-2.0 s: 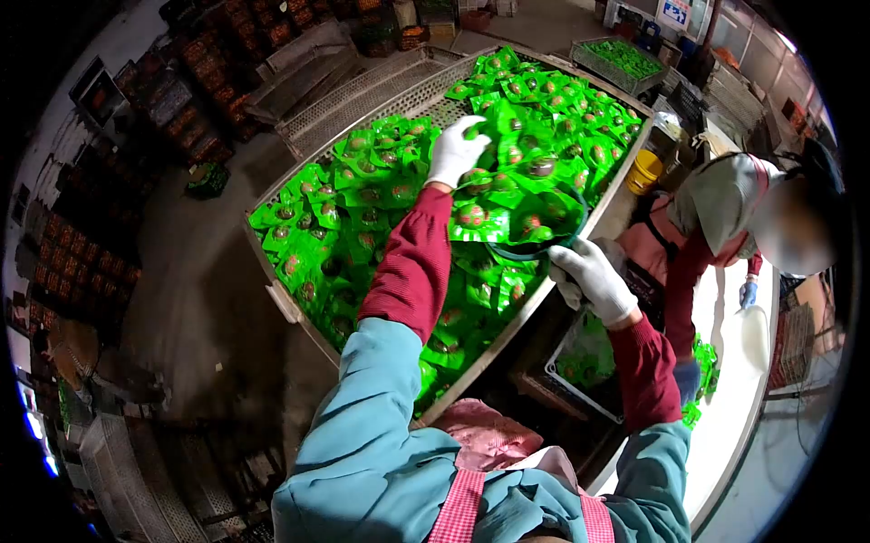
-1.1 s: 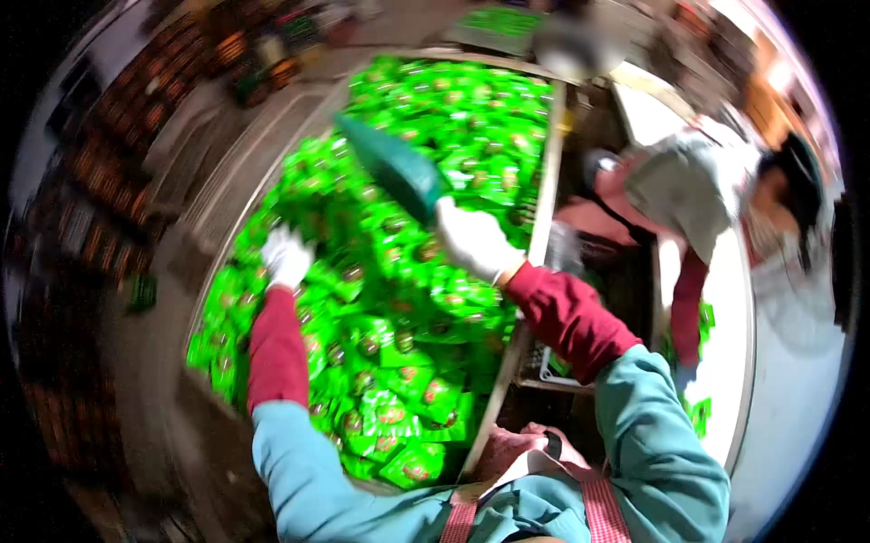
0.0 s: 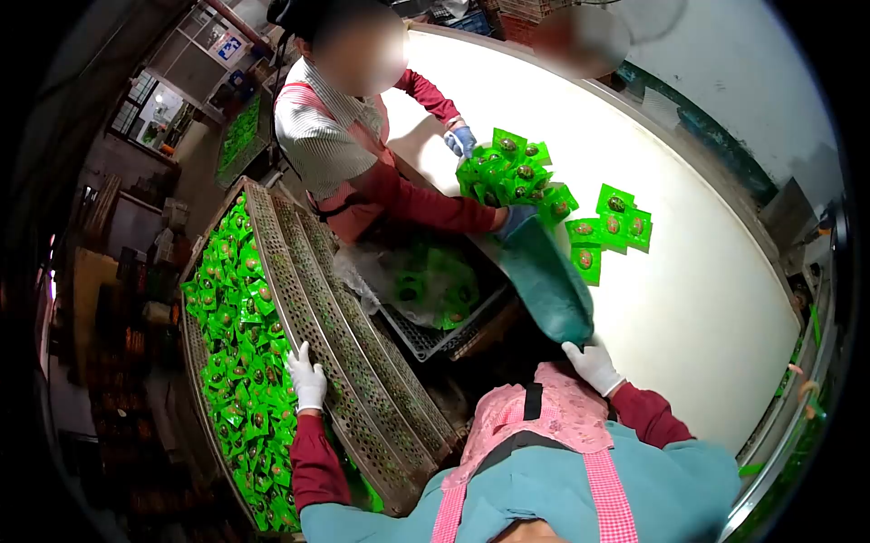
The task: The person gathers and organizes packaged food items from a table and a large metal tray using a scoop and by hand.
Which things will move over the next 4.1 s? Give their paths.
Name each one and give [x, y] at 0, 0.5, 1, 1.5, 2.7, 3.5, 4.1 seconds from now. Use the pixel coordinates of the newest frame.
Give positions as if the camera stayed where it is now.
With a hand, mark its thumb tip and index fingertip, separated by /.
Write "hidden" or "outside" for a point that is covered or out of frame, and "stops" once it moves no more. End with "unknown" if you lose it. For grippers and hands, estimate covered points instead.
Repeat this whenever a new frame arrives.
dark green plastic scoop: [549, 282] [661, 254] [667, 245] [666, 239] [616, 242] [643, 229] [624, 233]
right hand: [565, 345]/[572, 340] [644, 308]/[645, 325] [663, 292]/[678, 288] [661, 288]/[676, 285] [634, 298]/[648, 284] [631, 278]/[646, 278] [625, 285]/[636, 281]

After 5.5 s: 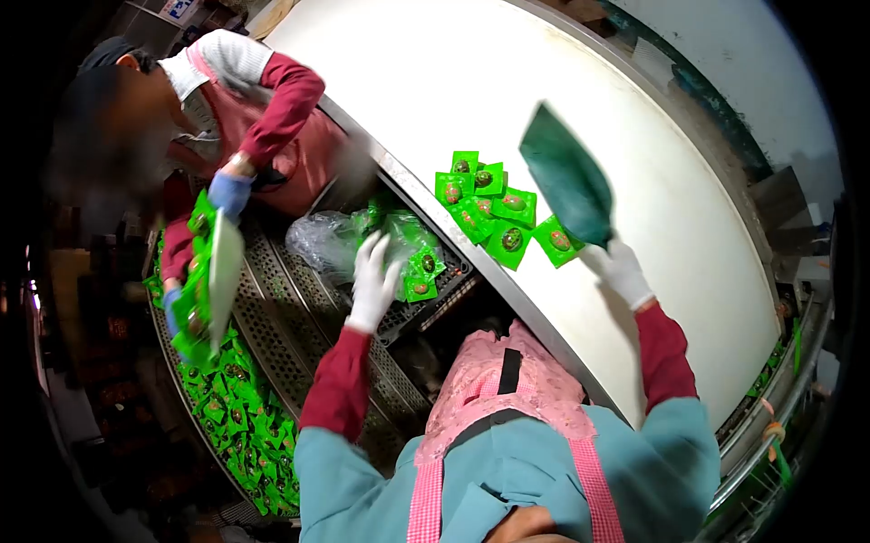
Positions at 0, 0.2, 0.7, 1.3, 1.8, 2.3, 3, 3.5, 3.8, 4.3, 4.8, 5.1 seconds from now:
dark green plastic scoop: [568, 179] [648, 229] [550, 250] [557, 273] [408, 321] [237, 452] [193, 446] [222, 402] stops
small bunch of green food packets: [495, 210] [495, 210] [521, 218] [554, 274] [379, 344] [235, 454] hidden hidden hidden hidden hidden hidden
left hand: [398, 263]/[388, 239] [445, 173]/[434, 157] [524, 202]/[505, 179] [550, 282]/[533, 244] [308, 439]/[291, 424] [292, 491]/[278, 489] [286, 496]/[273, 495] [249, 481]/[241, 474] [240, 483]/[232, 477] [260, 501]/[253, 496] [239, 481]/[241, 485] [243, 483]/[243, 487]
right hand: [594, 249]/[601, 236] [675, 277]/[675, 290] [575, 279]/[580, 298] [584, 316]/[585, 325] [466, 352]/[477, 358] [245, 447]/[254, 443] [209, 442]/[203, 431] [253, 407]/[251, 397] [257, 403]/[255, 391] [254, 406]/[253, 398] stops

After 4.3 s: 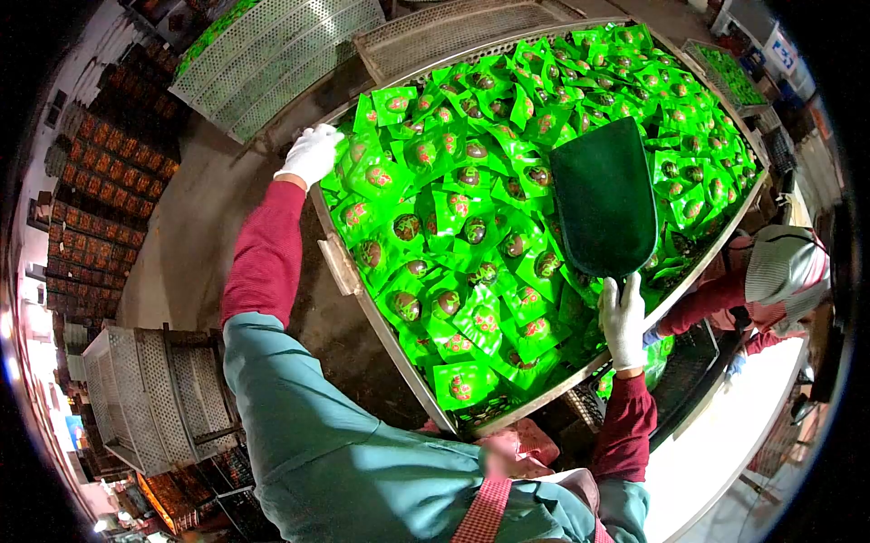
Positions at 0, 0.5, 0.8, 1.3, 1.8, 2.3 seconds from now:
left hand: [332, 150]/[337, 133] [366, 111]/[353, 109] [359, 115]/[346, 110] [400, 97]/[387, 91] [403, 93]/[395, 78] [435, 107]/[424, 95]

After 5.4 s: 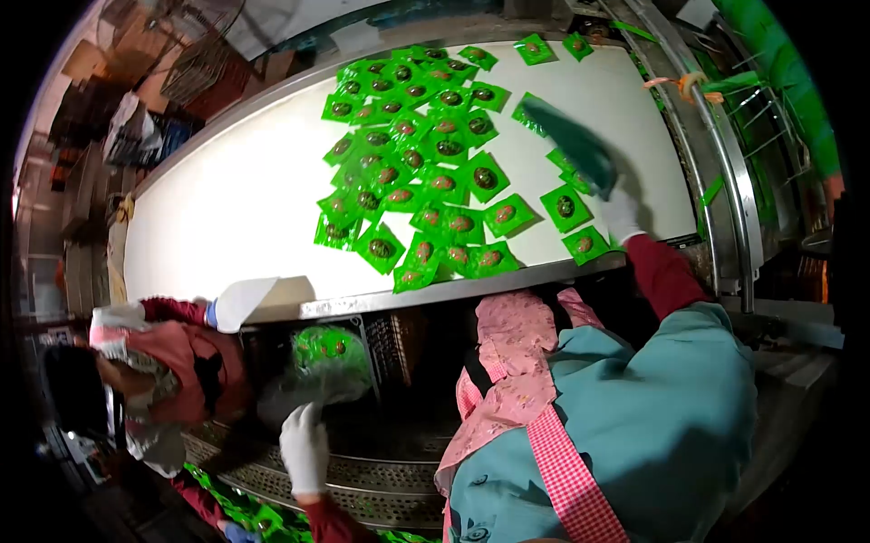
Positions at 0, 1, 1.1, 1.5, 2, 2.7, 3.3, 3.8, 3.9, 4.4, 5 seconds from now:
dark green plastic scoop: [574, 144] [546, 85] [606, 70] [477, 109] [500, 57] [343, 125] [428, 207] [502, 231] [440, 238] [357, 230] [344, 217]
large bunch of green food packets: [415, 170] [415, 170] [415, 170] [398, 162] [386, 171] [366, 195] [362, 242] [380, 232] [381, 229] [336, 214] [328, 196]
left hand: [319, 428]/[312, 407] [383, 251]/[365, 247] [383, 252]/[366, 247] [381, 251]/[365, 246] [380, 254]/[363, 247] [379, 255]/[349, 251] [333, 267]/[312, 266] [349, 236]/[328, 227] [347, 231]/[325, 224] [317, 213]/[301, 215] [306, 189]/[288, 191]
right hand: [593, 201]/[610, 183] [569, 140]/[572, 136] [604, 116]/[609, 111] [532, 144]/[531, 128] [524, 88]/[540, 101] [381, 142]/[406, 141] [491, 203]/[491, 187] [542, 230]/[557, 239] [470, 235]/[484, 242] [375, 238]/[384, 243] [378, 228]/[392, 234]

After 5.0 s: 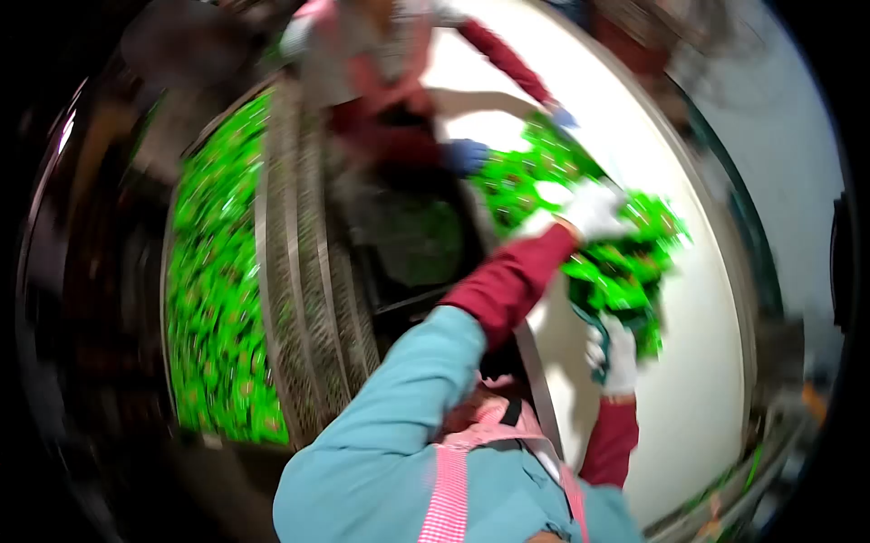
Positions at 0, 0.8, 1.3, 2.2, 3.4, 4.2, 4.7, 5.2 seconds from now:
dark green plastic scoop: [614, 278] [308, 267] [211, 345] [197, 318] [194, 269] [198, 254] [207, 235] [315, 286]
large bunch of green food packets: [625, 251] [302, 217] [216, 356] [228, 381] [228, 381] hidden hidden hidden
left hand: [630, 228]/[620, 203] [289, 198]/[276, 180] [207, 362]/[199, 354] [243, 420]/[232, 408] [224, 422]/[220, 409] [245, 372]/[238, 363] [255, 404]/[241, 383] [264, 413]/[248, 394]
right hand: [608, 315]/[605, 329] [331, 304]/[339, 312] [220, 350]/[224, 342] [226, 299]/[210, 284] [234, 300]/[235, 283] [232, 293]/[237, 281] [236, 288]/[239, 275] [358, 352]/[352, 347]

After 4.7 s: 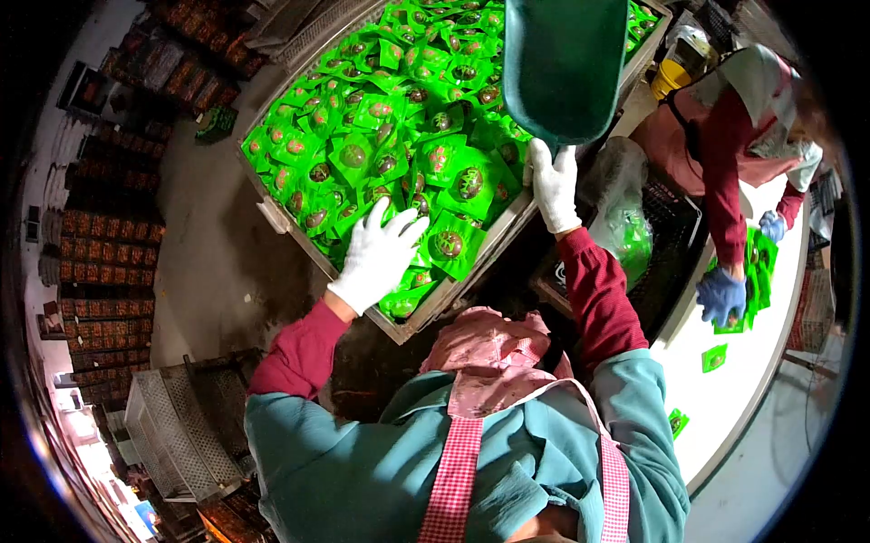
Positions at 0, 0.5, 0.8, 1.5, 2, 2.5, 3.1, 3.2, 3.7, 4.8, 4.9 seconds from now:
dark green plastic scoop: [563, 68] [590, 233] [628, 248] [613, 234] [629, 234] [633, 228] [634, 233] [633, 239] [608, 225] [598, 229] [588, 225]
left hand: [411, 255]/[418, 220] [413, 272]/[416, 239] [433, 273]/[432, 257] [472, 233]/[487, 209] [518, 179]/[526, 149] [515, 179]/[528, 149] [359, 159]/[357, 118] [367, 205]/[376, 165] [351, 242]/[329, 227] [348, 200]/[334, 174] [358, 196]/[347, 169]
right hand: [534, 145]/[542, 134] [565, 319]/[566, 311] [574, 334]/[580, 322] [575, 321]/[576, 317] [584, 317]/[593, 306] [591, 308]/[599, 301] [593, 317]/[604, 308] [592, 321]/[604, 310] [580, 315]/[589, 304] [567, 315]/[570, 306] [559, 312]/[566, 302]

